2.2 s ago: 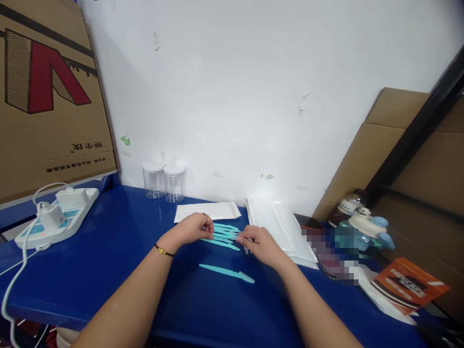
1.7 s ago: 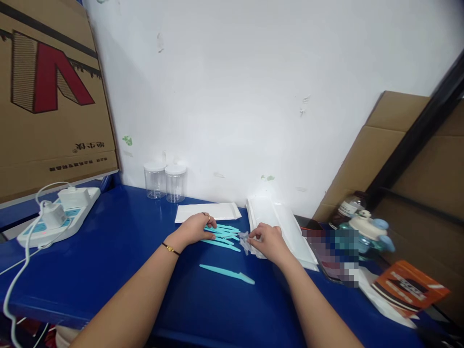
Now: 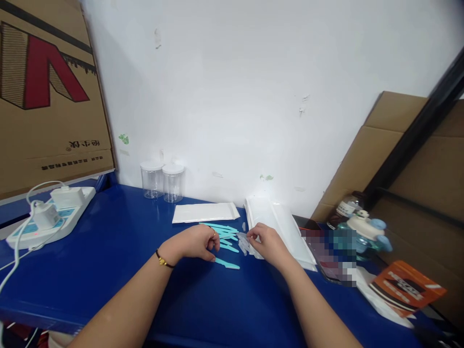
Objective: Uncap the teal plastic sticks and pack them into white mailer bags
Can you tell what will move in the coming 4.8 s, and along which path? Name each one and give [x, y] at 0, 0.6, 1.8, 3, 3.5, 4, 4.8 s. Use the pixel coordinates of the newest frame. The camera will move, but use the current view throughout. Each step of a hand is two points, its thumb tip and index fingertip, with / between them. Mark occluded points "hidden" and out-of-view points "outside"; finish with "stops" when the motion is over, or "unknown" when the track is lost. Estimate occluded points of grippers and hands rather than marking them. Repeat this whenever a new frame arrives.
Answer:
teal plastic stick: [220, 262] [220, 260] [225, 246] [217, 264] stops
teal plastic stick: hidden hidden hidden [224, 245] [224, 245] [226, 249] [220, 253]
left hand: [213, 263]/[216, 253] [214, 261]/[215, 259] [220, 248]/[220, 248] [214, 243]/[213, 247] [216, 243]/[214, 248] [221, 247]/[217, 254] [212, 237]/[211, 237]
right hand: [250, 239]/[248, 240] [248, 243]/[245, 244] [240, 241]/[240, 244] [247, 242]/[246, 235] [241, 237]/[244, 245] [238, 239]/[240, 248] [254, 248]/[245, 244]

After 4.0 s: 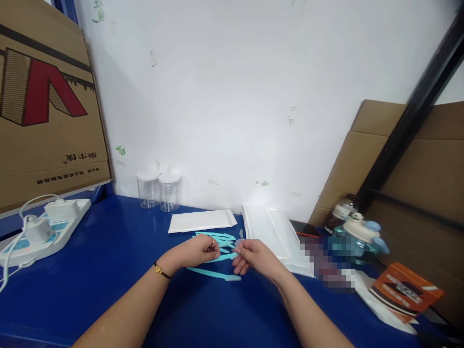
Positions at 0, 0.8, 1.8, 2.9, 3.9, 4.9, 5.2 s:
teal plastic stick: [220, 258] [212, 266] stops
left hand: [218, 256]/[214, 263] [209, 246]/[208, 246] [216, 248]/[214, 248] [215, 255]/[215, 252] [214, 242]/[212, 247] [219, 245]/[216, 251] [219, 247]/[217, 254]
right hand: [235, 248]/[237, 256] [252, 256]/[243, 252] [239, 243]/[240, 247] [243, 248]/[236, 247] [240, 244]/[237, 243] [236, 244]/[237, 249] [231, 247]/[232, 254]

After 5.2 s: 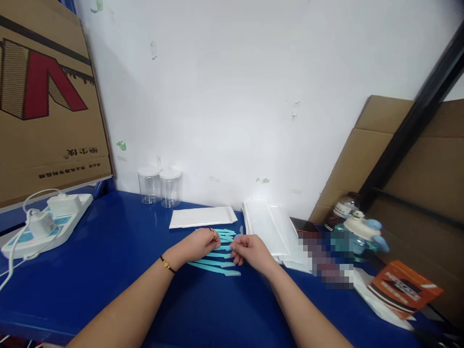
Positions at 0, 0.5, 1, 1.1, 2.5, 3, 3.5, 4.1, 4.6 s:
left hand: [220, 243]/[218, 250] [213, 242]/[215, 237] [213, 242]/[213, 243] [213, 243]/[214, 244] [213, 239]/[215, 235] [216, 233]/[215, 236] [219, 231]/[218, 234] [220, 232]/[218, 236] [217, 246]/[219, 245]
right hand: [232, 243]/[233, 250] [244, 246]/[248, 247] [249, 239]/[245, 242] [246, 241]/[242, 243] [245, 245]/[244, 248] [245, 238]/[242, 235] [243, 234]/[243, 237] [241, 235]/[241, 238] [248, 240]/[242, 238]

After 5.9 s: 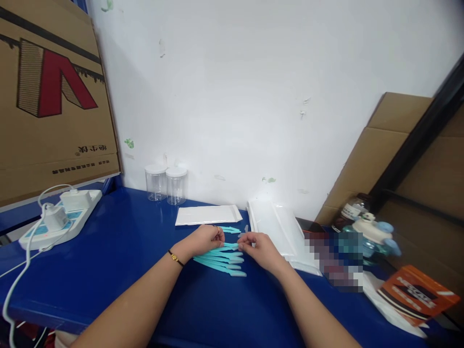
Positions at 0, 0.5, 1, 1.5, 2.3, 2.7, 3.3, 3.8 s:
left hand: [223, 245]/[223, 246] [218, 234]/[220, 231] [217, 234]/[217, 237] [218, 233]/[218, 235] [221, 235]/[223, 233] [219, 235]/[220, 234] [219, 230]/[217, 236] [218, 228]/[218, 234]
right hand: [241, 242]/[239, 244] [249, 240]/[245, 239] [253, 232]/[249, 230] [251, 231]/[251, 237] [254, 235]/[245, 226] [253, 240]/[243, 238] [250, 229]/[246, 233] [248, 233]/[246, 232]

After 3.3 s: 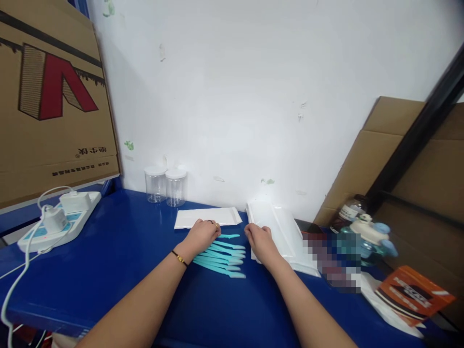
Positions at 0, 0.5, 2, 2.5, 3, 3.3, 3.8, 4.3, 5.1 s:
white bubble mailer bag: [208, 216] [208, 216] [208, 216] [208, 216] [208, 216] [208, 216] [209, 216] [214, 232] [235, 258]
bunch of teal plastic sticks: [220, 258] [220, 258] [234, 251] [244, 231] [235, 245] [242, 264] [277, 234] [277, 234] [288, 211]
left hand: [218, 231]/[217, 238] [218, 229]/[218, 235] [217, 254]/[224, 249] [239, 243]/[240, 242] [250, 247]/[244, 249] [261, 272]/[249, 271] [222, 233]/[220, 203] [223, 247]/[234, 212] [251, 263]/[252, 210]
right hand: [249, 231]/[246, 234] [248, 234]/[246, 234] [248, 231]/[246, 228] [254, 210]/[242, 205] [234, 222]/[225, 209] [236, 253]/[226, 239] [278, 215]/[274, 218] [277, 218]/[274, 228] [277, 194]/[275, 207]

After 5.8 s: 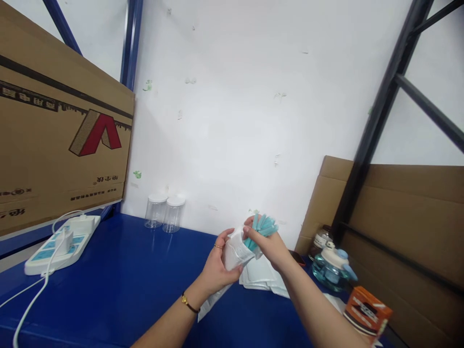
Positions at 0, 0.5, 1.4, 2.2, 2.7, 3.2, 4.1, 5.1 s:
white bubble mailer bag: [227, 268] [219, 279] [229, 268] [231, 264] [230, 264] [233, 269] [237, 266] [226, 271]
bunch of teal plastic sticks: [260, 231] [253, 219] [249, 222] [245, 226] hidden hidden hidden hidden
left hand: [243, 268]/[233, 231] [229, 268]/[234, 247] [236, 260]/[237, 250] [235, 264]/[234, 250] [235, 265]/[235, 250] [234, 259]/[234, 250] [236, 263]/[235, 258] [181, 227]/[182, 227]
right hand: [246, 229]/[245, 227] [240, 223]/[238, 230] [252, 206]/[243, 212] [252, 221]/[244, 214] [252, 234]/[244, 232] [250, 235]/[244, 234] [252, 247]/[250, 252] [250, 254]/[248, 256]

